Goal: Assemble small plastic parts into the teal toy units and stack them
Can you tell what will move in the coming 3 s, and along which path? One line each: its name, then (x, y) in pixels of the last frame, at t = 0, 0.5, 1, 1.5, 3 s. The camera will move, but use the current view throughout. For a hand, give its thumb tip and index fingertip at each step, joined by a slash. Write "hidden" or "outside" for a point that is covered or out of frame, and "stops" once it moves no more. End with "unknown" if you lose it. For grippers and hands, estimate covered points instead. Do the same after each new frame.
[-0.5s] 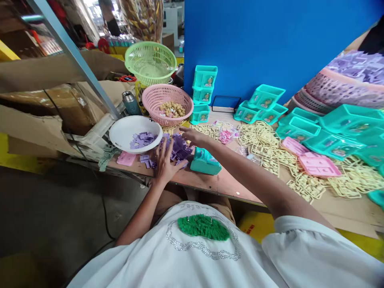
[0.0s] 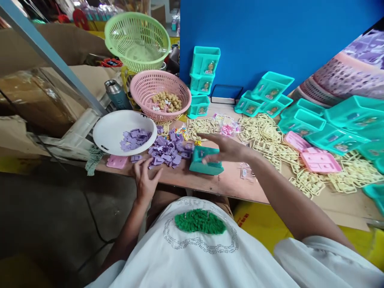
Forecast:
teal toy unit: (206, 161) (213, 159) (217, 159) stops
left hand: (160, 165)/(153, 155) (156, 168)/(157, 163) (138, 170)/(137, 164) (136, 166)/(135, 155) (138, 164)/(137, 157)
right hand: (199, 159)/(192, 134) (218, 170)/(217, 143) (219, 166)/(220, 142) (143, 163)/(145, 157) (152, 148)/(152, 147)

